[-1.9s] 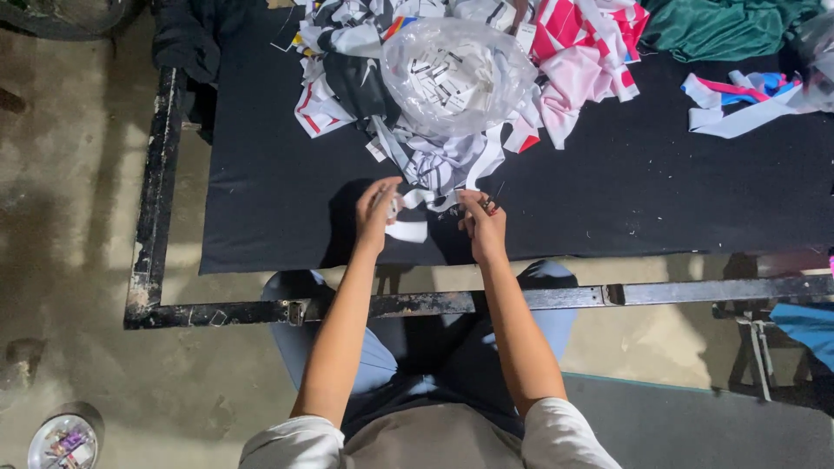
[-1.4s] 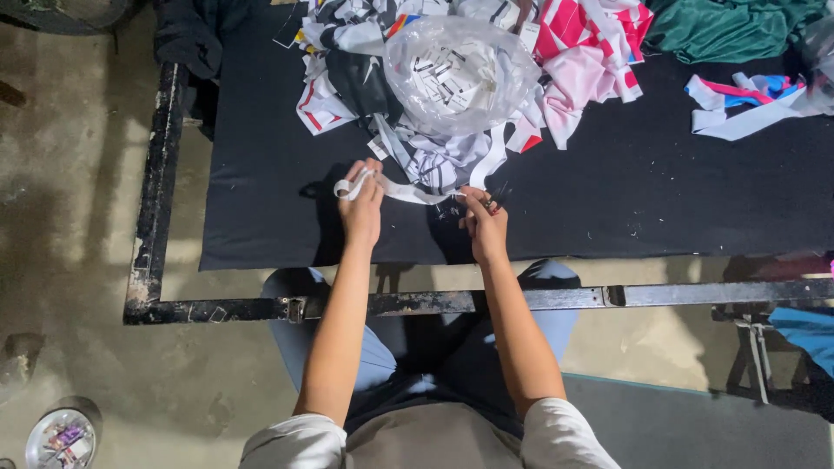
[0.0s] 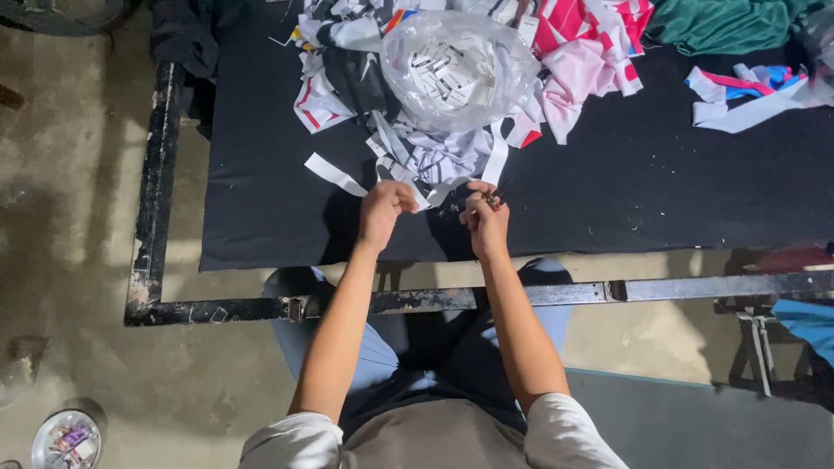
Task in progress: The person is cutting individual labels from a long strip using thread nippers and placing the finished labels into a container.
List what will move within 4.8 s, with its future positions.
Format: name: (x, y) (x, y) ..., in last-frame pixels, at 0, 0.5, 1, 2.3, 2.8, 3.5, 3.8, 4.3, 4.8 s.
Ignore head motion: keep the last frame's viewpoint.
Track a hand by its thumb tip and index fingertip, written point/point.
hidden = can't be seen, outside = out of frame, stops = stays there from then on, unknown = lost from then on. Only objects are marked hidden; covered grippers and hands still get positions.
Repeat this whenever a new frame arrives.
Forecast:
long white label strip: (437, 194) (443, 189) (441, 193) (427, 201) (443, 184) (439, 192) (449, 193) (445, 179) (452, 181)
black thread nippers: (493, 201) (490, 197) (470, 205) (457, 219) (428, 234) (464, 211) (486, 209) (495, 206) (498, 206)
left hand: (399, 185)/(407, 198) (436, 208)/(432, 214) (433, 204)/(431, 207) (398, 186)/(402, 182) (396, 194)/(402, 179) (414, 191)/(409, 183) (432, 202)/(419, 192) (402, 186)/(398, 180) (379, 187)/(378, 181)
right hand: (467, 201)/(469, 186) (475, 198)/(482, 180) (453, 206)/(463, 186) (453, 216)/(459, 187) (425, 228)/(417, 187) (466, 208)/(482, 169) (490, 200)/(515, 168) (502, 200)/(532, 169) (502, 197)/(531, 171)

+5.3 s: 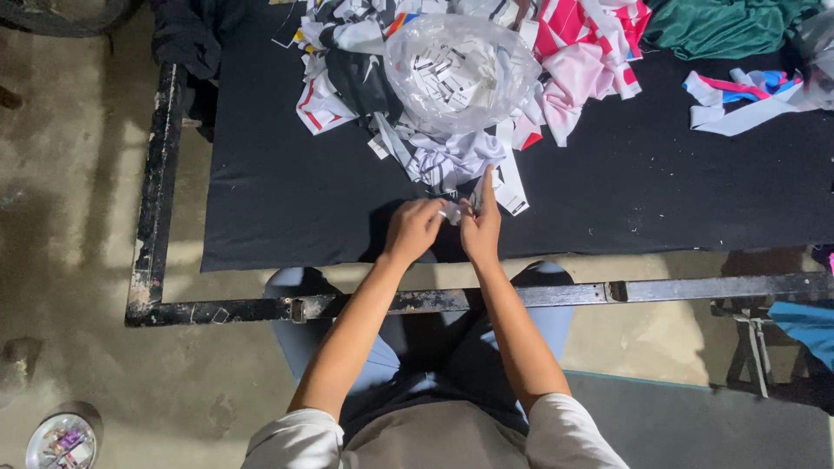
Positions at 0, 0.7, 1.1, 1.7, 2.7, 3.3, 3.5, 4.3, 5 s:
long white label strip: (456, 206) (451, 198) (447, 189) (447, 184) (446, 183) (442, 195) (457, 200) (463, 187) (443, 197)
black thread nippers: (469, 208) (466, 208) (449, 215) (447, 215) (476, 214) (451, 216) (438, 225) (469, 213) (461, 213)
left hand: (443, 213)/(448, 205) (445, 214)/(444, 181) (451, 221)/(450, 195) (448, 223)/(440, 173) (400, 201)/(395, 158) (416, 203)/(409, 162) (431, 215)/(426, 166) (389, 187)/(372, 155) (433, 203)/(439, 185)
right hand: (466, 207)/(491, 166) (466, 204)/(490, 163) (450, 217)/(460, 176) (440, 216)/(464, 170) (478, 200)/(481, 177) (449, 216)/(452, 176) (435, 228)/(438, 179) (475, 206)/(482, 175) (451, 205)/(453, 172)

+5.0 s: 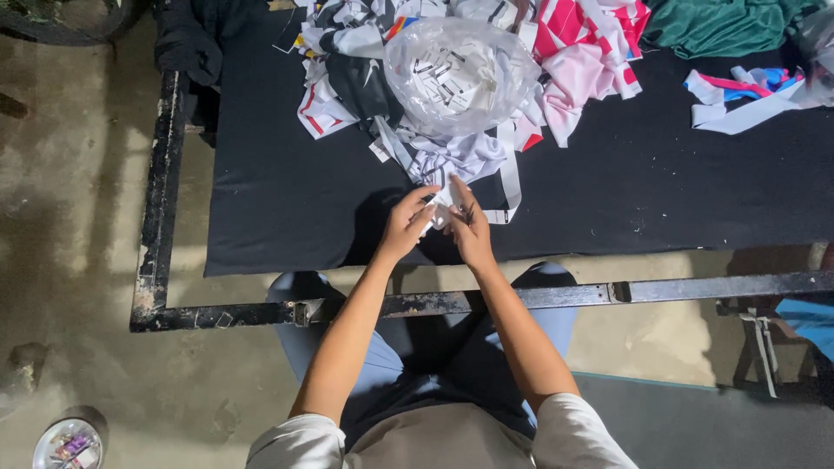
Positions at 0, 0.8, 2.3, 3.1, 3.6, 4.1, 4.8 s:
long white label strip: (444, 199) (455, 187) (438, 190) (439, 171) (433, 182) (442, 176) (455, 195)
black thread nippers: (463, 215) (520, 207) (442, 217) (478, 206) (437, 226) (456, 220) (480, 209)
left hand: (435, 205)/(440, 187) (349, 186)/(340, 163) (434, 211)/(436, 169) (381, 193)/(356, 166) (432, 215)/(417, 172) (415, 201)/(395, 168) (433, 203)/(433, 199)
right hand: (452, 207)/(455, 175) (505, 192)/(527, 170) (439, 229)/(444, 175) (480, 211)/(504, 171) (434, 233)/(437, 182) (454, 218)/(461, 177) (473, 204)/(475, 181)

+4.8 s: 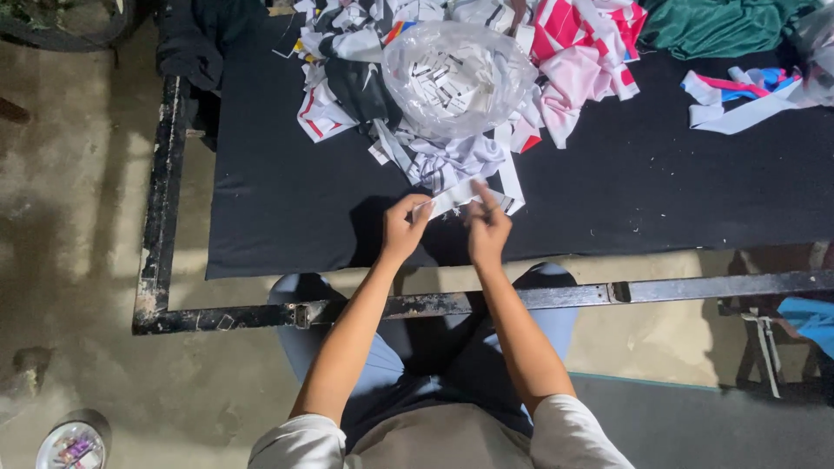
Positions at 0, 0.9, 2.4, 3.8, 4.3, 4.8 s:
black thread nippers: (478, 210) (482, 206) (462, 187) (444, 189) stops
left hand: (432, 205)/(432, 201) (423, 210)/(419, 179) (421, 177)/(417, 154) (436, 192)/(440, 169) stops
right hand: (472, 205)/(474, 183) (471, 199)/(494, 176) (467, 178)/(460, 184) (449, 179)/(456, 204) stops

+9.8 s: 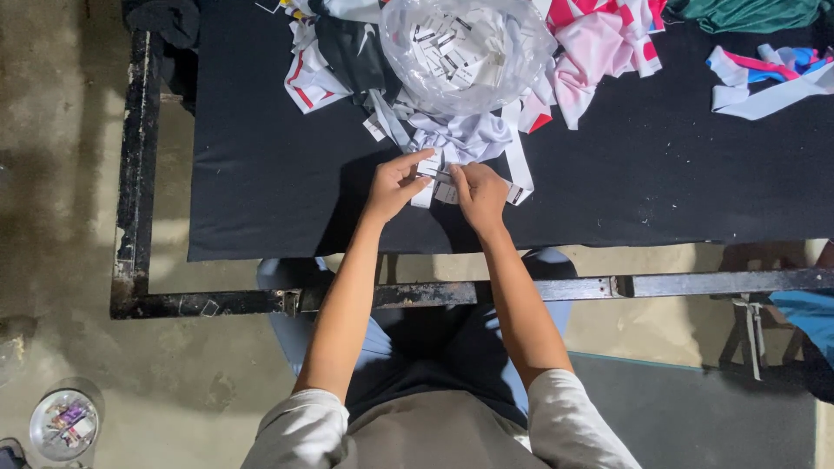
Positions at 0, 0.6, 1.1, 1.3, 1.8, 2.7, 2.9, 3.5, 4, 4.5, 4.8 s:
left hand: (432, 176)/(438, 148) (432, 182)/(439, 154) (436, 184)/(442, 155) (435, 186)/(440, 157) (431, 175)/(426, 143) (431, 171)/(426, 169) (430, 167)/(425, 167) (432, 165)/(426, 167) (434, 166)/(431, 165) stops
right hand: (452, 165)/(457, 187) (450, 166)/(454, 186) (446, 167)/(449, 185) (447, 168)/(450, 186) (468, 162)/(463, 187) (473, 157)/(453, 177) (456, 164)/(453, 172) (457, 159)/(453, 170) (451, 163)/(450, 172) stops

